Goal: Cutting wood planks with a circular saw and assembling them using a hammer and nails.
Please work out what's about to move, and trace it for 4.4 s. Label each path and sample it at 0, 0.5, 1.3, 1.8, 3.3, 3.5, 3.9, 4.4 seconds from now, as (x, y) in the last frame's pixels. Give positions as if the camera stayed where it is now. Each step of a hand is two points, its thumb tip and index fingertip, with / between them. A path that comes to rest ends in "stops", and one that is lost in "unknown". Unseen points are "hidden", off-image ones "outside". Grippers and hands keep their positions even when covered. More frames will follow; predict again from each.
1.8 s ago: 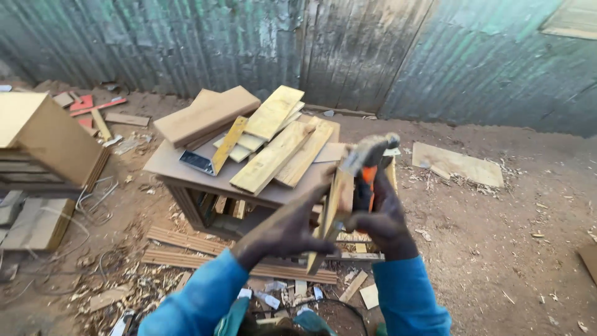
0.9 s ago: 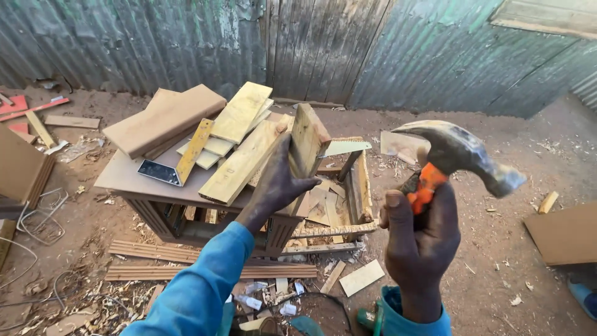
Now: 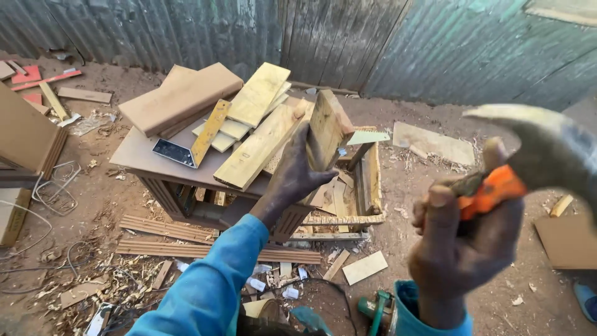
claw hammer with orange and black handle: (504, 182) (425, 197) (459, 233) (350, 204) (326, 199) (342, 197) (338, 219) (332, 219)
weathered plank with small holes: (326, 135) (326, 139) (334, 170) (305, 138) (325, 130) (324, 130) (319, 139) (312, 132)
left hand: (336, 170)/(307, 121) (334, 177)/(309, 126) (326, 180)/(343, 158) (334, 175)/(338, 172) (359, 133)/(344, 90) (358, 132)/(344, 90) (350, 135)/(334, 95) (344, 134)/(328, 94)
right hand: (431, 183)/(443, 170) (387, 198)/(406, 174) (414, 226)/(418, 226) (319, 205)/(328, 198) (315, 213)/(324, 204) (327, 205)/(325, 197) (326, 214)/(332, 203) (322, 227)/(329, 219)

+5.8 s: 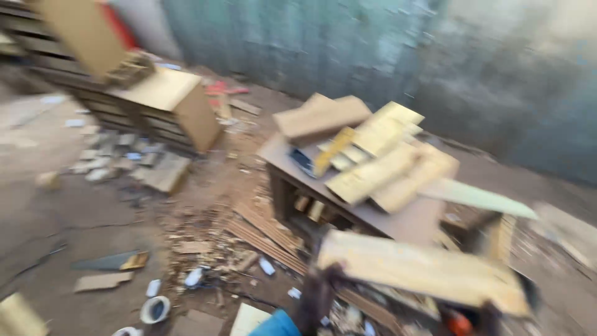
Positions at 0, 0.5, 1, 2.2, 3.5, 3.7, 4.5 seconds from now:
claw hammer with orange and black handle: hidden hidden (540, 225) (516, 238) (528, 249) (544, 265) (477, 219)
weathered plank with small holes: (420, 271) (460, 227) (454, 192) (449, 181) (446, 180) (428, 194) (407, 217)
left hand: (345, 262)/(341, 238) (430, 264)/(441, 203) (452, 214)/(453, 176) (449, 215)/(440, 156) (443, 207)/(435, 163) (432, 203)/(427, 189) (386, 232)/(390, 228)

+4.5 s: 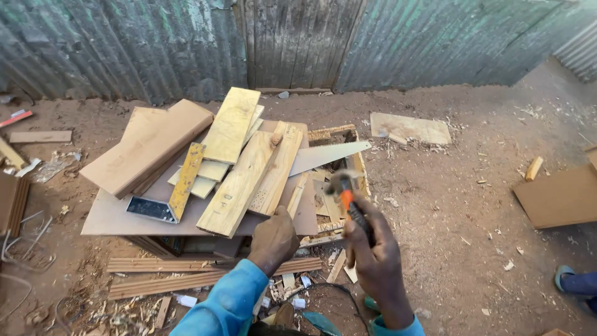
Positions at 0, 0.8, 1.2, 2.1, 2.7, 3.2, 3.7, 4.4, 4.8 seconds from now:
claw hammer with orange and black handle: (348, 201) (333, 192) (349, 174) (350, 166) (313, 195) (332, 241) (339, 266) (310, 209) (302, 206)
weathered plank with small holes: (293, 205) (294, 204) (294, 200) (296, 202) (294, 205) (274, 216) (299, 238) (278, 255) (268, 252)
left hand: (282, 231)/(284, 223) (289, 232)/(280, 223) (289, 230)/(280, 222) (289, 227)/(280, 221) (295, 230)/(284, 224) (278, 238)/(267, 222) (299, 243)/(298, 226) (261, 237)/(278, 230) (255, 237)/(258, 226)
right hand: (352, 225)/(355, 195) (321, 211)/(327, 182) (339, 203)/(356, 171) (343, 192)/(356, 160) (308, 217)/(314, 198) (333, 255)/(338, 238) (338, 280)/(341, 259) (308, 226)/(308, 222) (311, 247)/(306, 241)

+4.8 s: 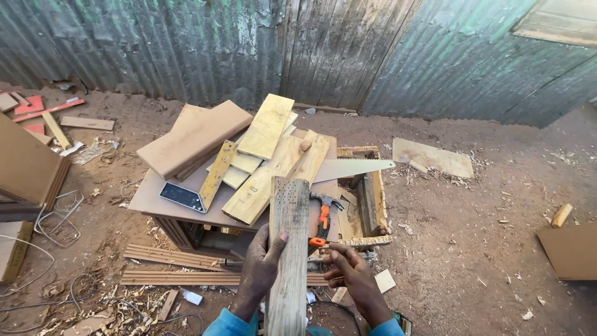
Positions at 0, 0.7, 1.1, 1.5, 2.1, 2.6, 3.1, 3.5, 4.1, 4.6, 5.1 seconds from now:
weathered plank with small holes: (288, 254) (337, 241) (293, 178) (267, 183) (267, 183) (267, 183) (267, 183) (267, 183) (267, 183) (267, 183) hidden
left hand: (285, 234)/(286, 225) (295, 260)/(303, 254) (253, 271)/(257, 266) (244, 271)/(247, 272) (304, 298)/(308, 301) (287, 324)/(317, 300) outside outside outside outside outside
right hand: (334, 254)/(328, 248) (337, 248)/(335, 246) (289, 197)/(288, 198) (304, 273)/(300, 269) (314, 305)/(312, 309) (326, 307)/(322, 311) outside/(312, 333) outside outside outside outside

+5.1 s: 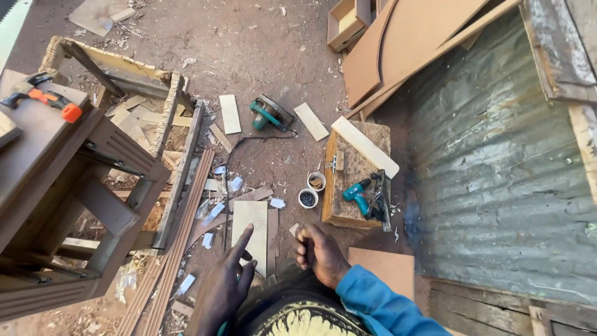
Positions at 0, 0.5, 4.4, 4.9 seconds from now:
left hand: (256, 263)/(248, 225) (311, 262)/(302, 223) (158, 276)/(164, 273) outside
right hand: (302, 228)/(303, 240) (308, 233)/(310, 235) (208, 219)/(213, 229) (41, 151)/(48, 166)

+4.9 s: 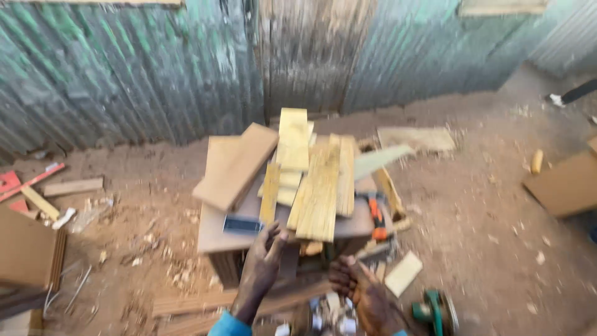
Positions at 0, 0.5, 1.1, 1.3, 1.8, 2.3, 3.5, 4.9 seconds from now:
weathered plank with small holes: (320, 190) (318, 194) (334, 179) (320, 159) (293, 152) (287, 153) (377, 120) (222, 155)
pine plank with knot and stamp: (298, 205) (300, 206) (360, 139) (341, 130) (312, 133) (310, 130) (389, 54) (226, 172)
stack of pale yellow boards: (292, 149) (292, 149) (292, 149) (292, 149) (292, 149) (283, 159) (355, 72) (199, 181)
thick brown MDF board: (237, 166) (237, 166) (237, 166) (237, 166) (237, 166) (237, 166) (261, 179) (255, 180)
left hand: (284, 237)/(278, 227) (316, 207)/(310, 212) (330, 196)/(331, 188) (309, 195)/(306, 186) (224, 235)/(223, 225) (215, 241)/(213, 231) (260, 186)/(244, 166) (200, 305)/(193, 298)
right hand: (353, 262)/(338, 261) (318, 208)/(310, 213) (341, 185)/(341, 183) (323, 152)/(325, 158) (294, 150)/(318, 150) (288, 137)/(289, 140) (364, 112)/(378, 94) (239, 141)/(231, 125)

